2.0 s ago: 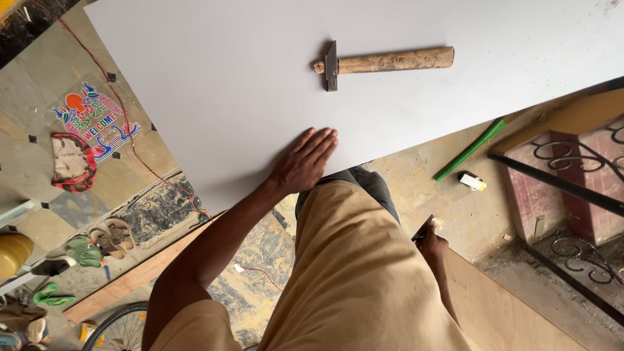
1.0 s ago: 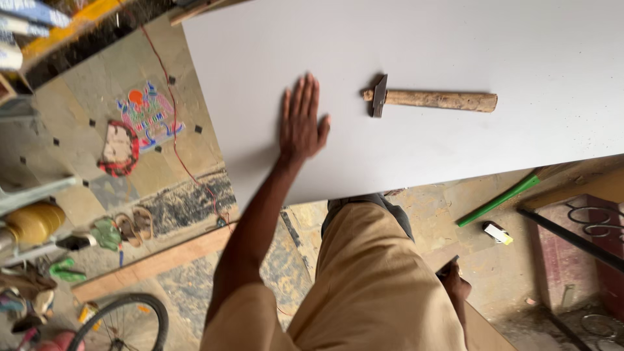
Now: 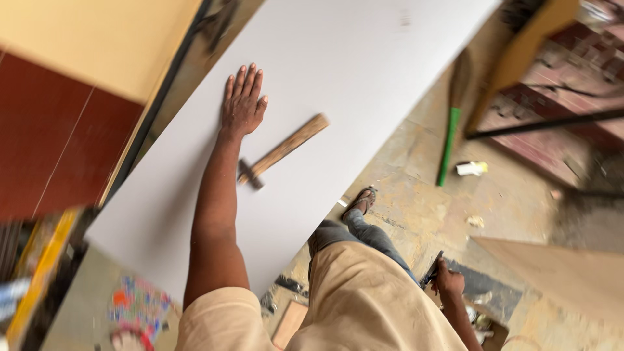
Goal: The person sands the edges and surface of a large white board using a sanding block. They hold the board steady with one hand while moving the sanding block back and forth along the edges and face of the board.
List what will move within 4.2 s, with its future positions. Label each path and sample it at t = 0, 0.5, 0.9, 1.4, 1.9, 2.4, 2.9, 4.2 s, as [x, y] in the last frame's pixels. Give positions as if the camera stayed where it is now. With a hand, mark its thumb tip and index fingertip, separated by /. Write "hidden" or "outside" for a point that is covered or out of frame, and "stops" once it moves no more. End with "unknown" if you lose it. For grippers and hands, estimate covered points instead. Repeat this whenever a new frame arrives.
blue and red hand plane: [431, 271] [419, 305] [420, 293] [420, 212] [410, 126] [418, 101] [422, 111] [425, 102]
left hand: [266, 96]/[259, 69] [292, 80]/[287, 50] [232, 105]/[217, 80] [350, 88]/[351, 58] [417, 62]/[430, 37] [418, 60]/[426, 38] stops
right hand: [438, 252]/[432, 274] [420, 282]/[427, 300] [420, 270]/[418, 292] [428, 204]/[414, 216] [414, 122]/[410, 124] [419, 103]/[420, 101] [422, 109]/[422, 107] [426, 102]/[427, 100]

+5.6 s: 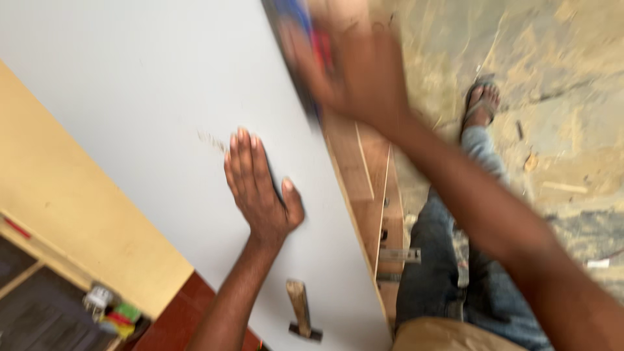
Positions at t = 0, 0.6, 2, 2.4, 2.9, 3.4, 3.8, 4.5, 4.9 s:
blue and red hand plane: [302, 49] [300, 31] [342, 165] [346, 182] [312, 74] [299, 6] [325, 113] outside [324, 103]
right hand: [312, 93]/[319, 65] [299, 46]/[316, 35] [340, 171]/[349, 140] [342, 186]/[348, 157] [313, 83]/[320, 52] outside [322, 123]/[332, 86] outside [322, 111]/[331, 84]

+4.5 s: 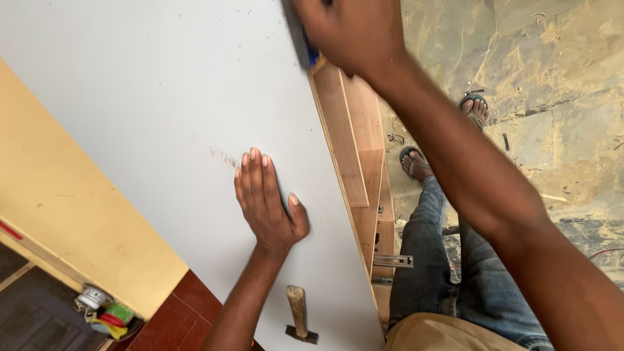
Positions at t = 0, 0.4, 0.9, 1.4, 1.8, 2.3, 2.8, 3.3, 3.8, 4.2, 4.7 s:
blue and red hand plane: [300, 34] [328, 135] [336, 174] [304, 63] [370, 271] [366, 260] [355, 233] [351, 223] [354, 235] [341, 180] [374, 275]
right hand: [298, 10]/[313, 15] [327, 143]/[335, 118] [331, 180]/[338, 145] [301, 19]/[312, 41] [364, 272]/[371, 243] [362, 270]/[369, 240] [354, 244]/[355, 223] [351, 238]/[357, 212] [358, 250]/[366, 224] [343, 200]/[347, 174] [369, 286]/[379, 254]

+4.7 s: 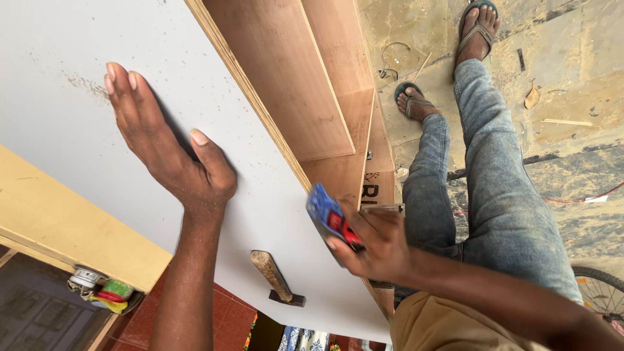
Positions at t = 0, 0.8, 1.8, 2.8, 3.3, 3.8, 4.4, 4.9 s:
blue and red hand plane: [331, 221] [484, 204] [583, 287] outside outside outside outside outside
left hand: [193, 125]/[134, 75] [374, 210]/[357, 163] [167, 174]/[116, 179] unknown
right hand: [327, 237]/[336, 194] [492, 184]/[492, 217] [607, 285]/[585, 298] outside outside outside outside outside

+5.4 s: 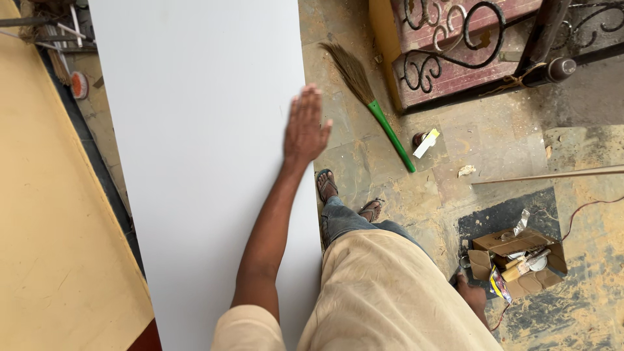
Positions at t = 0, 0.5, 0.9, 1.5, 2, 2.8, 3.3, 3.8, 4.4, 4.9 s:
blue and red hand plane: [455, 279] [455, 289] [456, 277] [369, 191] [324, 194] [307, 114] [308, 120] [313, 130] [310, 120] [309, 107]
left hand: [330, 119]/[315, 91] [275, 171]/[249, 153] [379, 209]/[381, 183] [316, 164]/[309, 128] [290, 124]/[280, 103] stops
right hand: [455, 263]/[459, 289] [456, 272]/[461, 297] [455, 258]/[455, 281] [369, 187]/[371, 190] [323, 195]/[324, 182] [310, 118]/[310, 114] [311, 125]/[313, 122] [314, 136]/[317, 127] [313, 125]/[314, 117] [312, 108]/[310, 113]

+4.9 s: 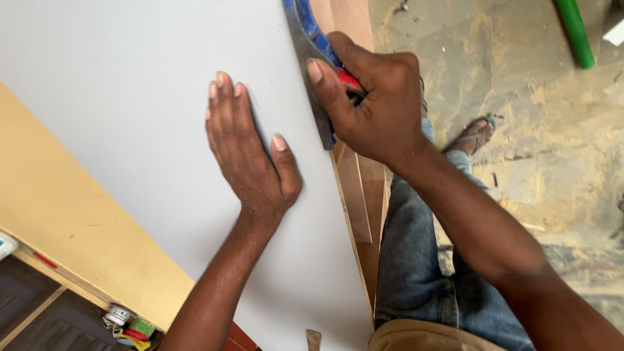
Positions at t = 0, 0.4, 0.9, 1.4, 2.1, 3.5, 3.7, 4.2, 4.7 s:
blue and red hand plane: [319, 66] [342, 178] [350, 215] [352, 216] [336, 169] [343, 205] [329, 139] [358, 239] [359, 243]
right hand: [321, 76]/[327, 72] [339, 192]/[346, 155] [343, 223]/[351, 187] [347, 222]/[355, 189] [335, 182]/[341, 154] [338, 216]/[348, 178] [328, 154]/[336, 127] [351, 246]/[359, 216] [351, 247]/[361, 210]

